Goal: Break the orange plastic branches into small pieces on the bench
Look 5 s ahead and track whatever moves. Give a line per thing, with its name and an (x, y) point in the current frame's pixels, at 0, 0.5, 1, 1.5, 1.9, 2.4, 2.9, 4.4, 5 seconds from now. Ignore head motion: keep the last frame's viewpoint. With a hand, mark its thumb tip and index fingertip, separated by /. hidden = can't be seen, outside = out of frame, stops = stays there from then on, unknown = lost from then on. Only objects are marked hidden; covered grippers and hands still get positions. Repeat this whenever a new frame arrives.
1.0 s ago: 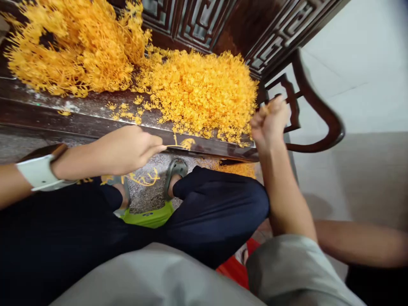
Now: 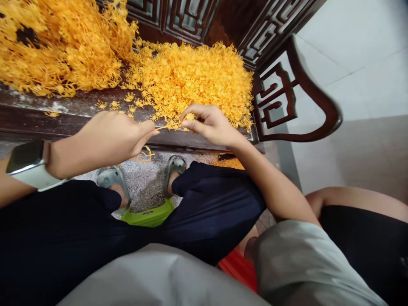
orange plastic branch: (153, 138) (146, 167) (147, 139) (161, 162) (145, 159) (144, 168) hidden (162, 89) (169, 50)
left hand: (155, 136)/(146, 143) (152, 158)/(141, 167) (149, 119)/(156, 118) (170, 132)/(168, 127) (167, 145)/(163, 144) (168, 152)/(157, 155) unknown
right hand: (178, 134)/(180, 130) (224, 97)/(219, 99) (199, 107)/(198, 94) (159, 137)/(166, 138) (181, 140)/(175, 144) (181, 135)/(181, 136) (244, 82)/(236, 89) (204, 104)/(200, 103) (277, 28)/(193, 51)

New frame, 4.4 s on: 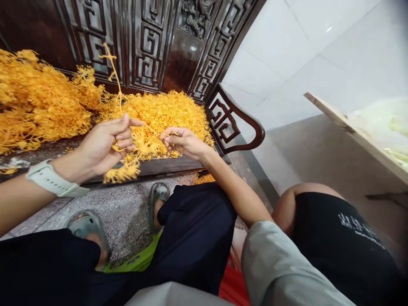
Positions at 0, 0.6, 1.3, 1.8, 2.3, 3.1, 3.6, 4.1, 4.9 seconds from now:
orange plastic branch: (127, 136) (129, 112) (154, 102) (153, 153) (163, 175) (128, 116) (141, 76) (114, 67) (100, 74)
left hand: (133, 118)/(143, 125) (134, 92)/(141, 89) (155, 110)/(159, 99) (163, 140)/(170, 143) (173, 171)/(174, 176) (142, 122)/(143, 117) (148, 89)/(147, 85) (130, 59)/(133, 70) (109, 68)/(113, 58)
right hand: (163, 141)/(161, 139) (183, 105)/(145, 111) (155, 120)/(156, 119) (189, 114)/(190, 119) unknown

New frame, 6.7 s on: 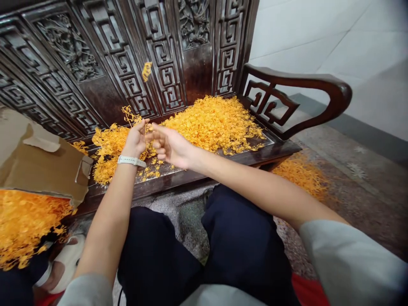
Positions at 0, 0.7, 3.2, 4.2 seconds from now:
orange plastic branch: (135, 121) (137, 108) (147, 127) (139, 131)
left hand: (146, 119)/(147, 120) (149, 120)/(150, 120) (156, 132)/(148, 142) (141, 129)/(137, 147)
right hand: (149, 126)/(149, 135) (153, 169)/(154, 173) (170, 133)/(180, 133) (187, 115)/(185, 120)

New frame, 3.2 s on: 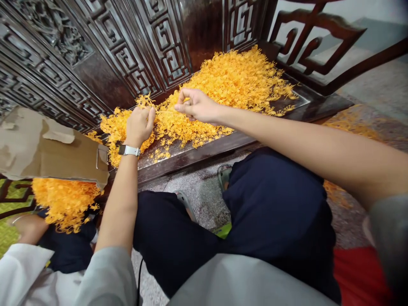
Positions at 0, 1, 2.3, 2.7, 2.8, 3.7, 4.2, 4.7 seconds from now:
orange plastic branch: (145, 105) (139, 112) (166, 122) (132, 87) (140, 113) (156, 136) (154, 139) (146, 147)
left hand: (155, 110)/(150, 123) (140, 109)/(140, 130) (175, 121)/(160, 131) (128, 99)/(118, 122) (135, 104)/(121, 125) (164, 141)/(148, 153) (154, 148)/(137, 161) (146, 146)/(130, 161)
right hand: (170, 107)/(181, 106) (188, 82)/(188, 89) (182, 118)/(184, 116) (199, 126)/(192, 122) (192, 127)/(188, 122) (157, 121)/(162, 119) (151, 121)/(156, 119) (153, 99)/(158, 96)

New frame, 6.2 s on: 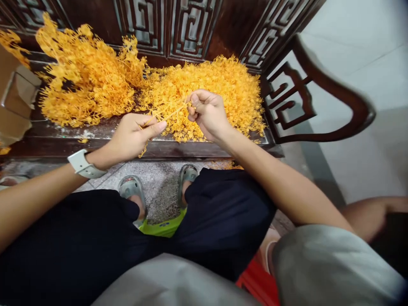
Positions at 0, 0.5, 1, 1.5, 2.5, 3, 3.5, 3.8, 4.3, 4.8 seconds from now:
orange plastic branch: (164, 121) (152, 131) (138, 128) (164, 181) (216, 176) outside hidden hidden hidden hidden
left hand: (172, 125)/(145, 140) (164, 128)/(140, 147) (147, 149)/(153, 148) (167, 183)/(177, 197) unknown
right hand: (181, 89)/(188, 103) (223, 68)/(227, 77) (219, 96)/(224, 81) (173, 189)/(155, 157) (222, 160)/(224, 162) (356, 116)/(300, 123) unknown

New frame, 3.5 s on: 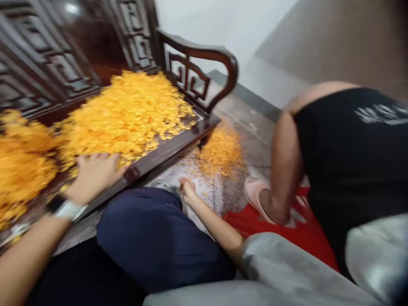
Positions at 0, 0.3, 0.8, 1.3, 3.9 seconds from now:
left hand: (127, 162)/(117, 162) (95, 166)/(92, 160) outside (35, 186)/(21, 169) (53, 182)/(53, 172)

